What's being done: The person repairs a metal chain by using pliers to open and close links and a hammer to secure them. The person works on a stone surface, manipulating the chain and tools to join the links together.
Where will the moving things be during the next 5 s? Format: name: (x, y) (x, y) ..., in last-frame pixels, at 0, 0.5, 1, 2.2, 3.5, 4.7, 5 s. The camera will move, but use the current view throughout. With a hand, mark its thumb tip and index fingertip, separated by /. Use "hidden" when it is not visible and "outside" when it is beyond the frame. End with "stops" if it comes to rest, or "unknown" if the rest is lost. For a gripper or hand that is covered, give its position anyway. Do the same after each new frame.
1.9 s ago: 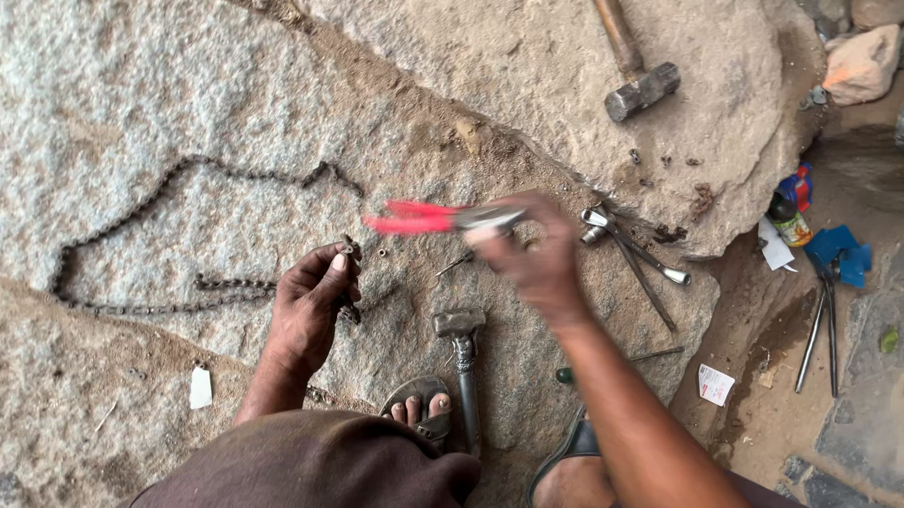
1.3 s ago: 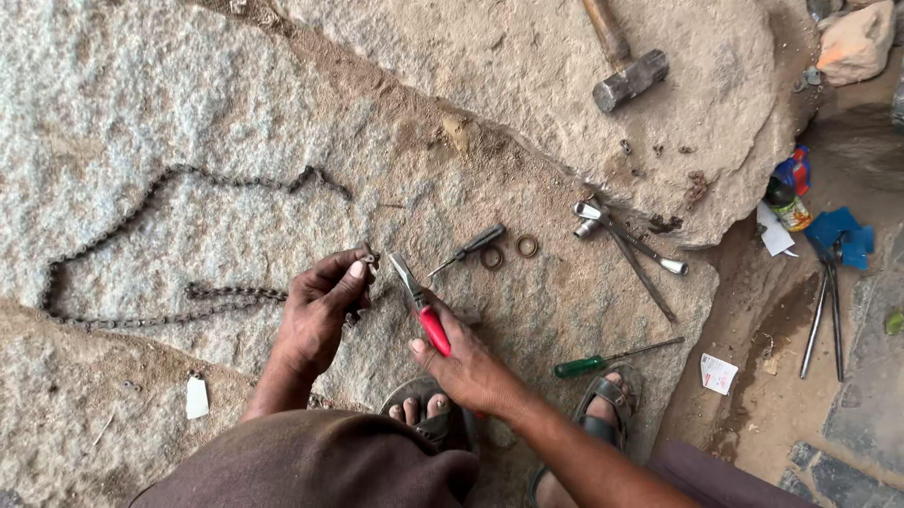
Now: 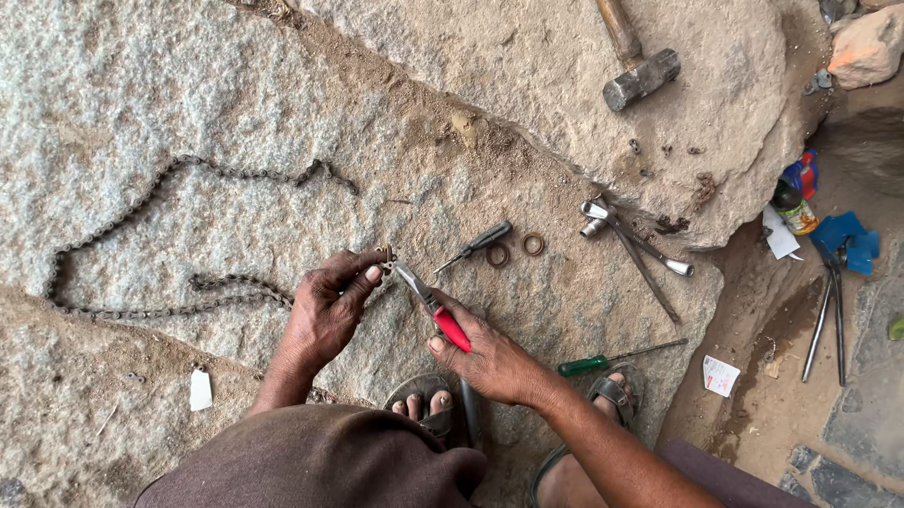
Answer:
red-handled pliers: (436, 310) (428, 307) (424, 307) (435, 312) (509, 265) stops
short bicycle chain piece: (277, 294) (282, 299) (276, 296) (273, 291) (259, 287) (270, 290) (273, 288)
left hand: (376, 272)/(385, 258) (376, 272)/(380, 266) (383, 278)/(382, 255) (374, 280)/(385, 270) (349, 275)/(347, 269) (374, 284)/(377, 277) (381, 285)/(383, 276)
right hand: (427, 344)/(438, 288) (429, 337)/(448, 311) (415, 346)/(435, 323) (445, 352)/(452, 334) (410, 272)/(398, 265) (395, 277)/(392, 260) (399, 272)/(395, 260)

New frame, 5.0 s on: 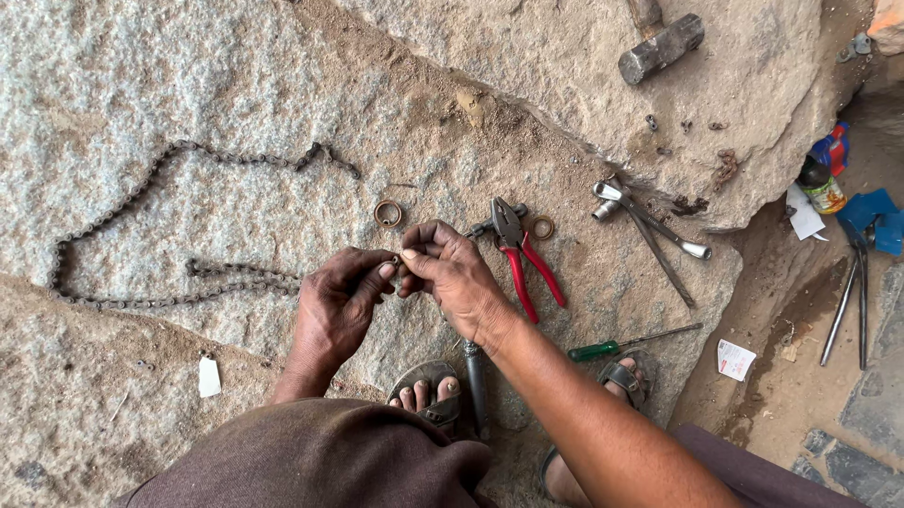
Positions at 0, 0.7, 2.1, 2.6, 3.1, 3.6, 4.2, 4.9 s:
short bicycle chain piece: (277, 275) (280, 276) (275, 276) (277, 274) (276, 275) (271, 272) (284, 275) (447, 409)
left hand: (387, 271)/(390, 262) (388, 268)/(385, 249) (385, 268)/(387, 253) (394, 272)/(396, 260) (402, 292)/(404, 283) (385, 271)/(383, 245) (391, 278)/(383, 260) (528, 441)/(530, 444)
right hand: (405, 257)/(402, 245) (409, 264)/(406, 248) (407, 290)/(398, 275) (411, 269)/(408, 240) (415, 274)/(412, 261) (423, 271)/(410, 262) (413, 285)/(405, 270) (543, 446)/(543, 436)

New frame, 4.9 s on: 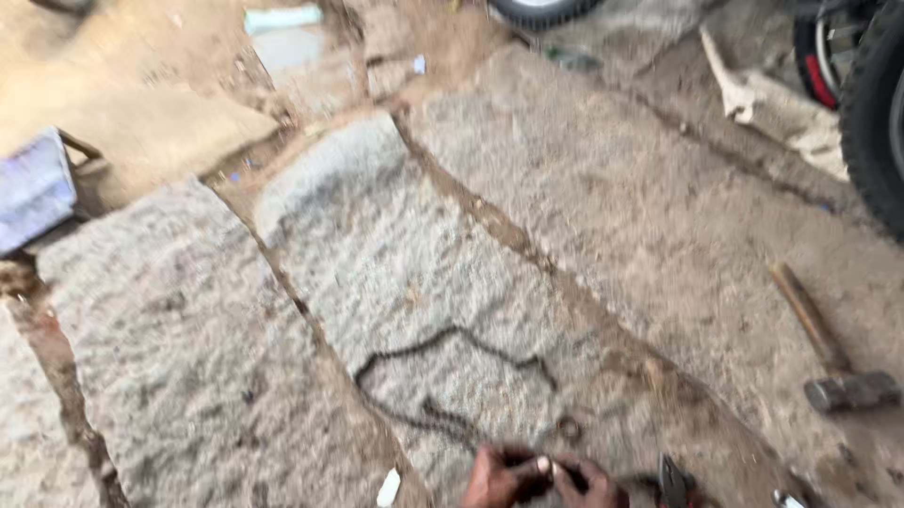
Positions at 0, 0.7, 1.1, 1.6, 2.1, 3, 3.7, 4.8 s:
red-handled pliers: (675, 488) (675, 488) (675, 488) (675, 488) (494, 319) (438, 354) (454, 346) (587, 281)
short bicycle chain piece: (463, 428) (451, 451) (454, 438) (435, 379) (270, 333) (298, 312) (303, 300) (334, 357)
left hand: (543, 462)/(544, 466) (535, 481)/(536, 477) (537, 476)/(537, 471) (516, 407)/(513, 403) (373, 331)/(375, 320) (395, 312)/(393, 304) (402, 319)/(403, 308) (346, 323)/(336, 308)
right hand: (556, 469)/(555, 460) (541, 477)/(543, 462) (554, 475)/(555, 464) (564, 433)/(569, 425) (488, 342)/(518, 300) (445, 378)/(454, 323) (458, 379)/(470, 336) (456, 318)/(447, 300)

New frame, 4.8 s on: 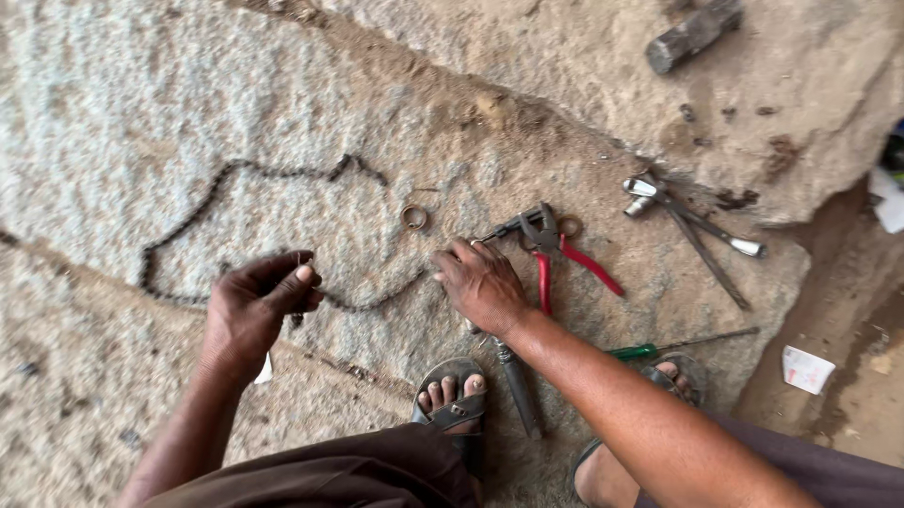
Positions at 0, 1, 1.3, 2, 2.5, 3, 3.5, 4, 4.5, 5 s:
short bicycle chain piece: (297, 308) (281, 225) (284, 224) (275, 242) (268, 244) (270, 239) (271, 243) (266, 256) stops
small black-handled screwdriver: (504, 230) (548, 218) (554, 173) stops
left hand: (306, 274)/(307, 259) (347, 247)/(341, 228) (357, 252)/(355, 239) (381, 269)/(378, 252) (381, 274)/(380, 260) (380, 276)/(383, 265) (380, 277)/(381, 267) (385, 285)/(391, 277) (381, 269)/(381, 254) (384, 270)/(381, 256)
right hand: (443, 278)/(435, 258) (558, 215)/(554, 199) (482, 258)/(478, 252) (404, 263)/(397, 252) (396, 265)/(400, 247) (389, 274)/(391, 261) (392, 273)/(401, 252) (405, 252)/(421, 245) (411, 267)/(403, 254) (404, 264)/(402, 257)

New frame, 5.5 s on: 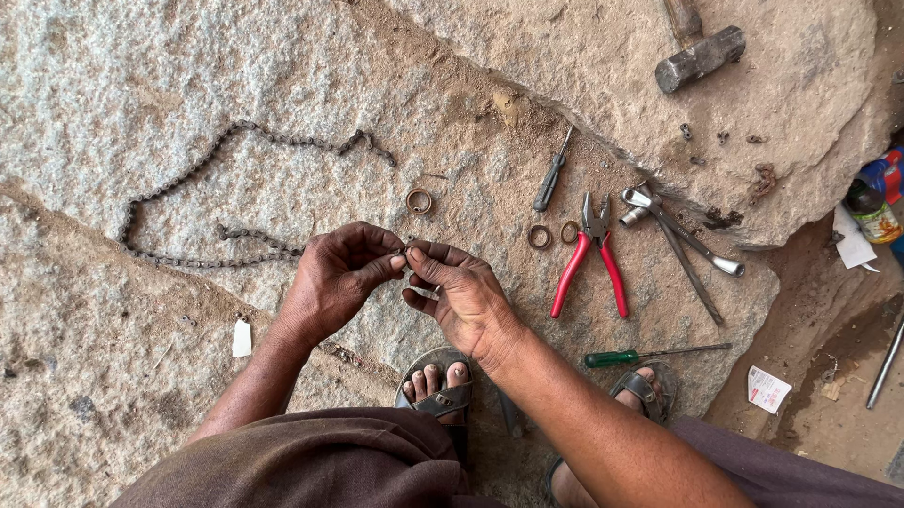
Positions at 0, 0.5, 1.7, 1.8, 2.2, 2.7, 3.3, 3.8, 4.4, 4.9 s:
short bicycle chain piece: (287, 250) (287, 247) (294, 253) (295, 253) (294, 255) (322, 270) (335, 280) (334, 282) (340, 286) (347, 290)
small metal-handled hammer: (508, 409) (508, 409) (508, 409) (508, 409) (508, 409) (508, 409) (508, 409) (508, 409) (508, 409) (494, 335)
thick metal ring: (418, 200) (418, 200) (418, 200) (418, 200) (436, 219) (458, 242) (494, 237) (493, 231) (492, 227) (484, 225)
left hand: (400, 262)/(398, 251) (401, 265)/(397, 253) (406, 268)/(406, 260) (403, 265)/(401, 256) (397, 260)/(398, 245) (445, 254)/(447, 229) (476, 236)/(476, 210) (480, 238)/(481, 212) (468, 235)/(477, 199) (464, 238)/(459, 216)
right hand: (419, 256)/(413, 252) (420, 261)/(420, 260) (424, 275)/(419, 262) (439, 249)/(435, 231) (445, 231)/(446, 225) (469, 241)/(464, 241) (494, 237)/(495, 235) (494, 236)/(498, 232) (493, 234)/(497, 228) (499, 337)/(525, 332)

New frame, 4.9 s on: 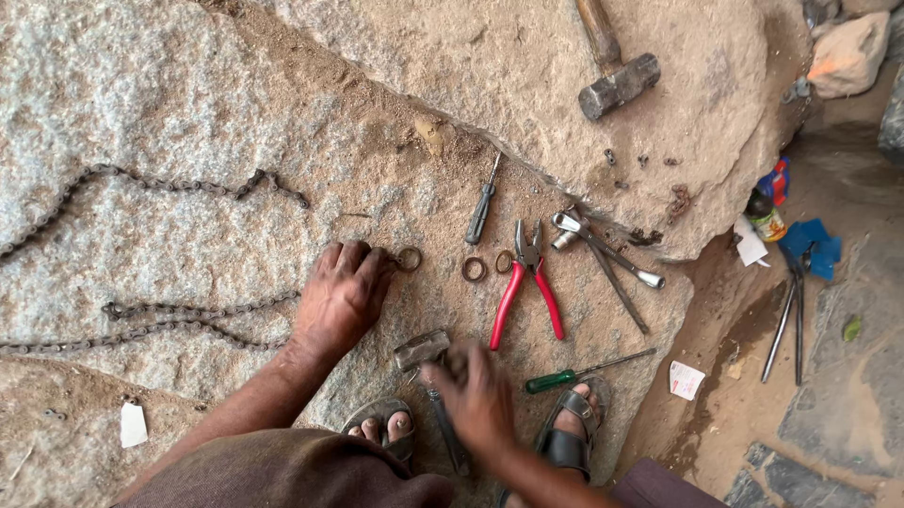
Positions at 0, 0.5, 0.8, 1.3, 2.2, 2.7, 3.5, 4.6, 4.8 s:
short bicycle chain piece: (254, 344) (256, 338) (258, 333) (258, 342) (263, 343) (265, 340) (264, 344) (271, 339) (274, 339)
small metal-handled hammer: (438, 395) (443, 308) (458, 293) (444, 286) (454, 266) (456, 266) (433, 287) (435, 308) (452, 306)
left hand: (386, 273)/(379, 249) (375, 279)/(374, 262) (375, 277)/(380, 266) (380, 275)/(381, 271) (381, 274)/(383, 273) (381, 273)/(386, 271) (395, 272)/(390, 271) stops
right hand: (428, 370)/(454, 360) (440, 321)/(442, 293) (447, 294)/(455, 264) (440, 302)/(446, 280) (450, 277)/(458, 249) (455, 289)/(461, 251) (428, 296)/(437, 265) (436, 314)/(449, 284) (448, 312)/(441, 293)

